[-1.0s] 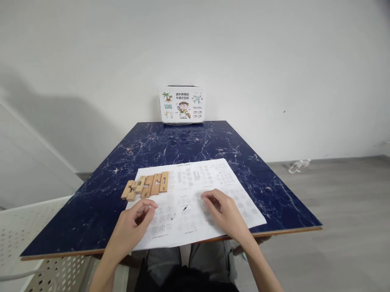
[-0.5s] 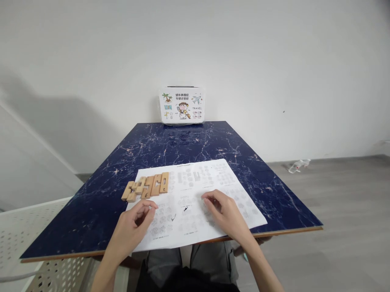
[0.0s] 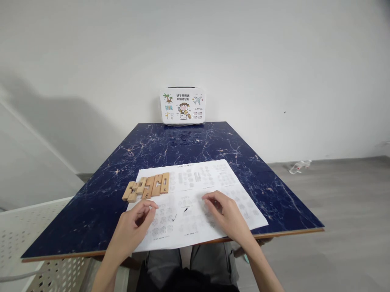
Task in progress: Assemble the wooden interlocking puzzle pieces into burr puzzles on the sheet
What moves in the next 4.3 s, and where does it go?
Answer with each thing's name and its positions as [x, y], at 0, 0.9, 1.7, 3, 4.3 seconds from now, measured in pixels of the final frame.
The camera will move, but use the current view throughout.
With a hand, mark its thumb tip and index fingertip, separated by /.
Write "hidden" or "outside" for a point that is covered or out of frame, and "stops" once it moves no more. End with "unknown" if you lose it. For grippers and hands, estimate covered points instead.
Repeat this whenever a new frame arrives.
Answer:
notched light wooden block: [129, 191] [129, 191] [129, 191] [124, 189] [190, 201]
notched light wooden block: [135, 192] [135, 192] [135, 192] [131, 191] [196, 204]
notched light wooden block: [141, 187] [141, 187] [141, 187] [138, 185] [202, 202]
left hand: [156, 210]/[155, 213] [155, 210]/[154, 212] [154, 209]/[153, 211] [138, 189]/[121, 184] [200, 214]/[193, 190]
right hand: [208, 200]/[203, 202] [207, 201]/[203, 202] [207, 201]/[203, 203] [207, 202]/[203, 203] [208, 198]/[203, 194]

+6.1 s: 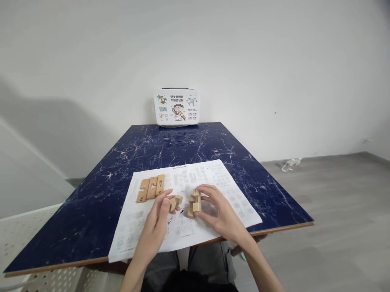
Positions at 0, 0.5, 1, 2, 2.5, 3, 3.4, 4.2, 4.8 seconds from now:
notched light wooden block: [174, 203] [166, 205] [167, 207] [168, 210] [168, 209] [171, 208] [173, 208] [180, 202] [188, 192]
notched light wooden block: [196, 201] [174, 207] [172, 210] [173, 210] [172, 210] [174, 209] [202, 188] [203, 199] [205, 196]
left hand: [167, 198]/[171, 191] [156, 198]/[167, 190] [161, 201]/[172, 200] [166, 205]/[175, 207] [165, 204]/[177, 208] unknown
right hand: [198, 212]/[196, 191] [178, 220]/[172, 195] [176, 218]/[167, 198] [172, 224]/[172, 201] [173, 222]/[170, 199] [174, 224]/[179, 204] [201, 199]/[209, 180] [202, 207]/[206, 190] [203, 207]/[207, 188]

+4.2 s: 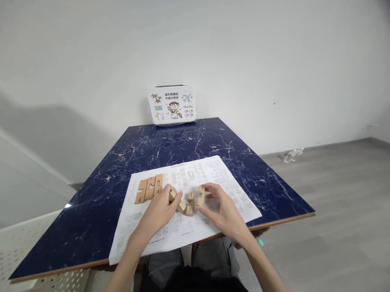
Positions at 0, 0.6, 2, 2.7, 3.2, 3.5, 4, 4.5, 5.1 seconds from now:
notched light wooden block: [177, 201] [185, 191] [183, 191] [183, 191] [183, 191] [183, 191] [183, 191] [176, 192] [181, 186]
notched light wooden block: [190, 204] [190, 204] [188, 219] [181, 225] [169, 231] [181, 207] [169, 209] [160, 218] [159, 222]
notched light wooden block: [200, 197] [202, 195] [198, 212] [189, 223] [170, 234] [173, 209] [160, 204] [155, 208] [157, 210]
left hand: [181, 193]/[175, 200] [191, 200]/[189, 184] [192, 233]/[197, 196] [181, 245]/[190, 194] [164, 244]/[181, 197] [169, 205]/[183, 199] [162, 206]/[165, 206] [153, 206]/[160, 200] [151, 207]/[160, 205]
right hand: [199, 206]/[203, 188] [200, 205]/[204, 186] [210, 228]/[192, 194] [199, 231]/[178, 217] [179, 251]/[160, 217] [175, 223]/[166, 198] [183, 196]/[180, 186] [172, 199]/[172, 190] [177, 184]/[175, 192]

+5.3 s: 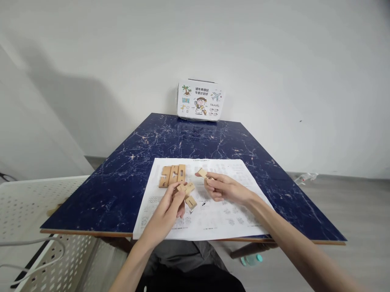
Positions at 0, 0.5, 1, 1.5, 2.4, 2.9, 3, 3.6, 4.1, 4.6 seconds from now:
notched light wooden block: [204, 175] [201, 183] [205, 196] [203, 177] [200, 186] [197, 188] [197, 188] [198, 190] [197, 191] [197, 194]
notched light wooden block: [190, 200] [188, 196] [196, 202] [198, 197] [187, 194] [191, 196] [191, 196] [193, 199] [193, 201] [191, 203]
notched light wooden block: [186, 189] [187, 186] [196, 192] [192, 188] [184, 186] [185, 188] [185, 188] [186, 190] stops
left hand: [184, 188]/[186, 185] [184, 187]/[185, 186] [191, 195]/[192, 184] [190, 192]/[188, 184] [180, 188]/[179, 182] [187, 190]/[184, 182] [187, 190]/[185, 183] [188, 194]/[186, 186] stops
right hand: [207, 181]/[200, 181] [205, 186]/[204, 196] [207, 197]/[212, 211] [203, 183]/[209, 192] [201, 190]/[200, 186] [200, 193]/[199, 186] [200, 194]/[198, 187] [200, 197]/[198, 189] [200, 197]/[196, 189] [199, 201]/[197, 194]

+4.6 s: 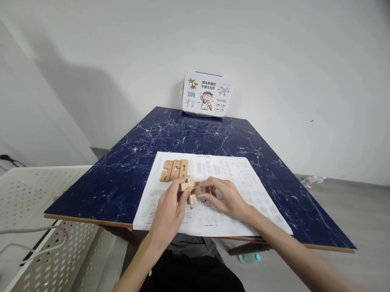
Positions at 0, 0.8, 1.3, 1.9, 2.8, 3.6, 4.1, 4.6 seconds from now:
notched light wooden block: [198, 189] [198, 188] [198, 190] [212, 163] [249, 166] stops
notched light wooden block: [192, 198] [198, 198] [196, 198] [211, 164] [246, 168] stops
notched light wooden block: [187, 186] [191, 188] [189, 191] [210, 160] [242, 166] stops
left hand: [189, 188]/[189, 180] [202, 203]/[193, 178] [202, 204]/[193, 178] [197, 197]/[190, 176] [196, 198]/[198, 194] [195, 199]/[198, 195] [196, 199]/[199, 196] [197, 198]/[200, 198]
right hand: [200, 196]/[199, 189] [204, 189]/[200, 184] [202, 186]/[205, 195] [217, 164]/[216, 177] [233, 193]/[230, 198] [230, 196]/[228, 201] stops

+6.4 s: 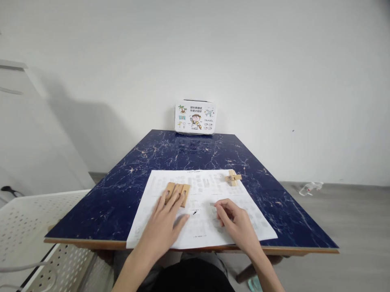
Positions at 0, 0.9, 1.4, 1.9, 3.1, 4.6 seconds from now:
flat wooden piece with side notch, marked E: [169, 191] [180, 197] [180, 195] [181, 195] [178, 206] [183, 200]
flat wooden piece with C-shaped slot: [177, 191] [186, 203] [186, 202] [186, 202] [190, 207] [190, 207]
flat wooden piece with closed oval slot: [185, 194] [194, 205] [193, 205] [194, 205] [200, 204] [202, 195]
left hand: [187, 216]/[186, 194] [188, 217]/[184, 194] [187, 218]/[184, 197] [188, 217]/[183, 196] [178, 219]/[179, 196] [174, 207]/[176, 215]
right hand: [218, 205]/[216, 212] [217, 205]/[216, 212] [217, 206]/[215, 213] [216, 206]/[215, 213] [202, 217]/[199, 208] [211, 202]/[211, 208]

